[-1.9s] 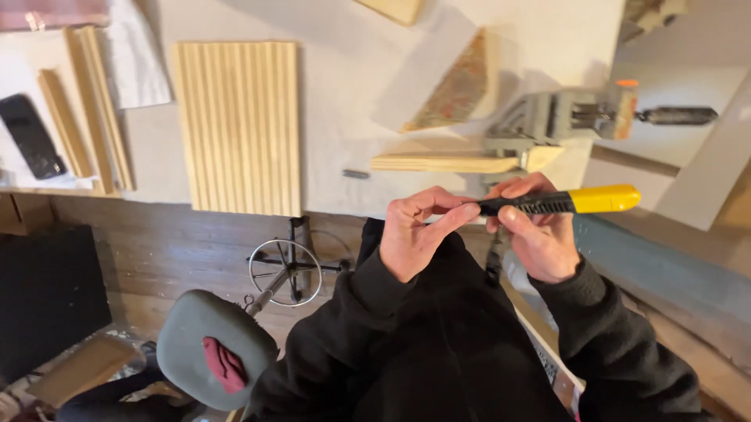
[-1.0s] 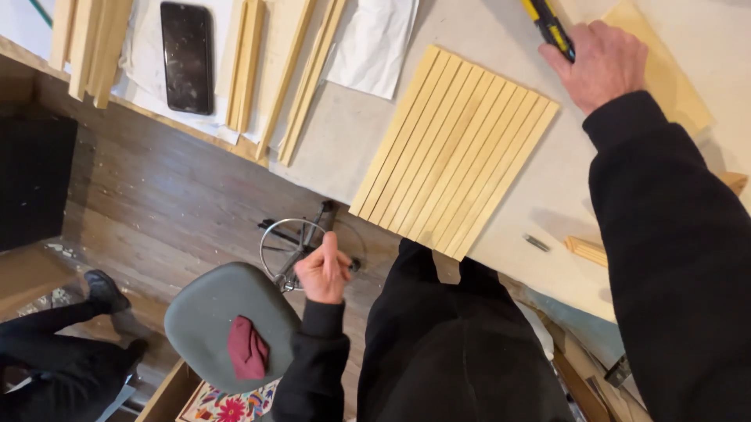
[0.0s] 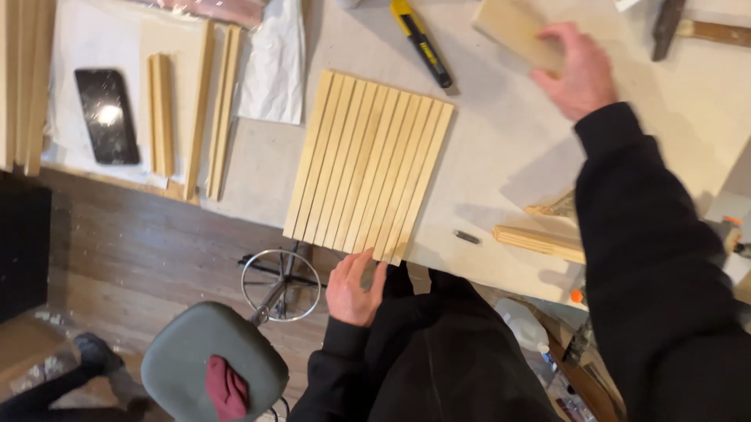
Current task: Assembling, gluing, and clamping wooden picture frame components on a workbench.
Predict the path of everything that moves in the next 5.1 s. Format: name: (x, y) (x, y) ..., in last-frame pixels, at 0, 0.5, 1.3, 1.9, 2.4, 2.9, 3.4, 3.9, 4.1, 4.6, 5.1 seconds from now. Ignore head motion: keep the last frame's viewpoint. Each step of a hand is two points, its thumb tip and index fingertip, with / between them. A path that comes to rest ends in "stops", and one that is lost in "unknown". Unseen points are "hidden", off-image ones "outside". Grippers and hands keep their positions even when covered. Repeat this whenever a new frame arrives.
flat wooden sanding block: (522, 33) (544, 28) stops
white glue bottle with brown nozzle: (349, 4) (349, 4) (349, 4) (349, 4) (349, 4) outside outside (659, 125) (720, 150) (415, 73) outside
row of wooden frame pieces: (370, 165) (370, 165) (349, 165) (328, 160) (315, 153) stops
L-shaped wooden frame piece: hidden hidden hidden hidden (372, 166) (324, 275) (156, 361) (286, 362) (311, 379) (272, 415) (228, 411)
left hand: (382, 260)/(373, 247) (312, 222)/(274, 203) (276, 218)/(258, 200) (275, 213)/(247, 197) (370, 219)/(362, 191) (369, 257)/(365, 235) (206, 328)/(196, 307) (374, 310)/(362, 288) (404, 324)/(397, 305) (317, 338)/(301, 327) (287, 334)/(270, 319)
right hand: (534, 73)/(549, 36) (488, 142)/(489, 133) (369, 292)/(376, 244) (362, 281)/(369, 235) (386, 25)/(351, 51) outside (387, 3)/outside (684, 216)/(683, 159) outside (453, 78)/(402, 95) outside

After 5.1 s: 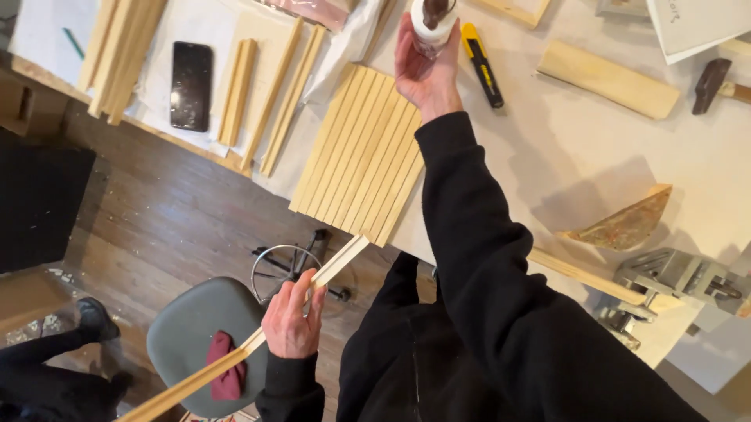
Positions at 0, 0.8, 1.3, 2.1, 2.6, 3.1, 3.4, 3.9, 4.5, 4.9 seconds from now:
flat wooden sanding block: (608, 80) (589, 62) (542, 219) (599, 242) (628, 224) (620, 225) (589, 261) (561, 276) (558, 274) (571, 285)
white glue bottle with brown nozzle: (433, 23) (437, 50) stops
L-shaped wooden frame piece: (258, 338) (299, 319) (344, 365) (362, 407) (357, 408) (354, 407) (356, 403) (368, 397) (371, 408) (376, 409)
left hand: (323, 286)/(312, 268) (380, 257)/(373, 244) (431, 288)/(423, 272) (455, 332)/(446, 315) (453, 336)/(444, 317) (448, 333)/(439, 309) (449, 329)/(439, 303) (456, 328)/(447, 304) (460, 332)/(455, 312) (462, 347)/(462, 324)
right hand: (460, 13)/(411, 10) (597, 103)/(604, 74) (535, 248)/(518, 238) (603, 269)/(591, 253) (639, 272)/(634, 243) (649, 272)/(645, 243) (609, 306)/(595, 280) (573, 308)/(597, 298) (550, 298)/(537, 307) (550, 308)/(552, 318)

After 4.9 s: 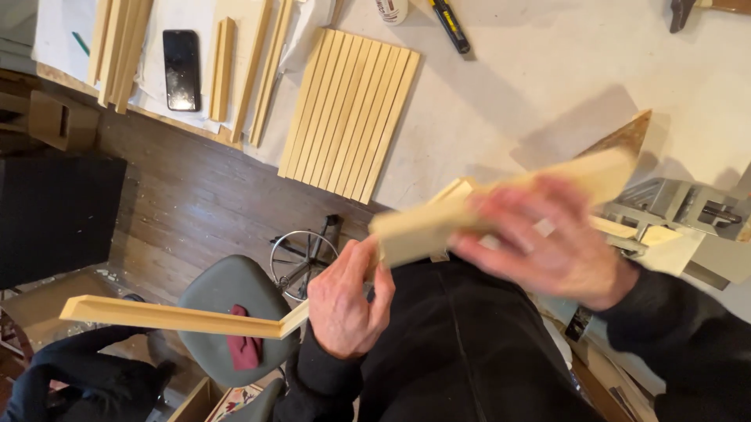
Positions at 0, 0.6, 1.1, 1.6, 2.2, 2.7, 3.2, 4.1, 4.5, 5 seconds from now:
flat wooden sanding block: (502, 206) (514, 192) (491, 244) (507, 270) (570, 291) (617, 234) (665, 176) (652, 239) (650, 227) (615, 210)
L-shaped wooden frame piece: (293, 321) (294, 326) (300, 274) (233, 230) (199, 209) (350, 245) (433, 194) (477, 138) (519, 152) (519, 152)
left hand: (382, 265)/(379, 243) (381, 268)/(382, 246) (383, 257)/(383, 223) (345, 242)/(360, 213) (314, 217)/(325, 189) (444, 250)/(448, 224) (488, 132)/(480, 115) (574, 68)/(567, 53) (487, 111)/(478, 88) (403, 148)/(389, 123)
right hand: (481, 230)/(463, 227) (498, 213)/(493, 214) (518, 219)/(481, 197) (510, 245)/(472, 228) (576, 263)/(540, 245) unknown

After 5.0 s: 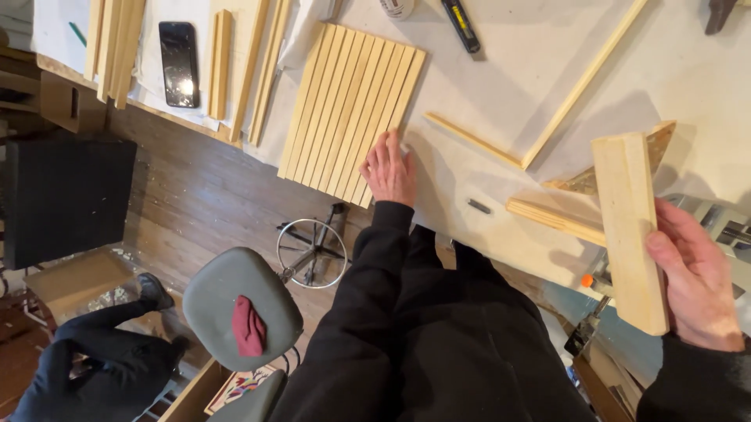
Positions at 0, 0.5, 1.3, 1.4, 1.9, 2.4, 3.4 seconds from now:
flat wooden sanding block: (630, 232) (627, 238) (582, 223) (559, 210) (569, 137) (628, 121) (718, 79)
L-shaped wooden frame piece: (399, 115) (407, 126) (288, 239) (314, 269) (379, 294) (366, 283) (370, 290)
left hand: (407, 153)/(392, 128) (408, 148)/(397, 136) (330, 196)/(330, 159) (360, 209)/(359, 171) (450, 238)/(456, 190) (449, 240)/(464, 191) (446, 247)/(463, 198)
right hand: (651, 238)/(652, 201) (647, 244)/(647, 207) (597, 237)/(598, 188) (568, 229)/(578, 177) (527, 191)/(590, 136) (563, 192)/(644, 134) (696, 135)/outside

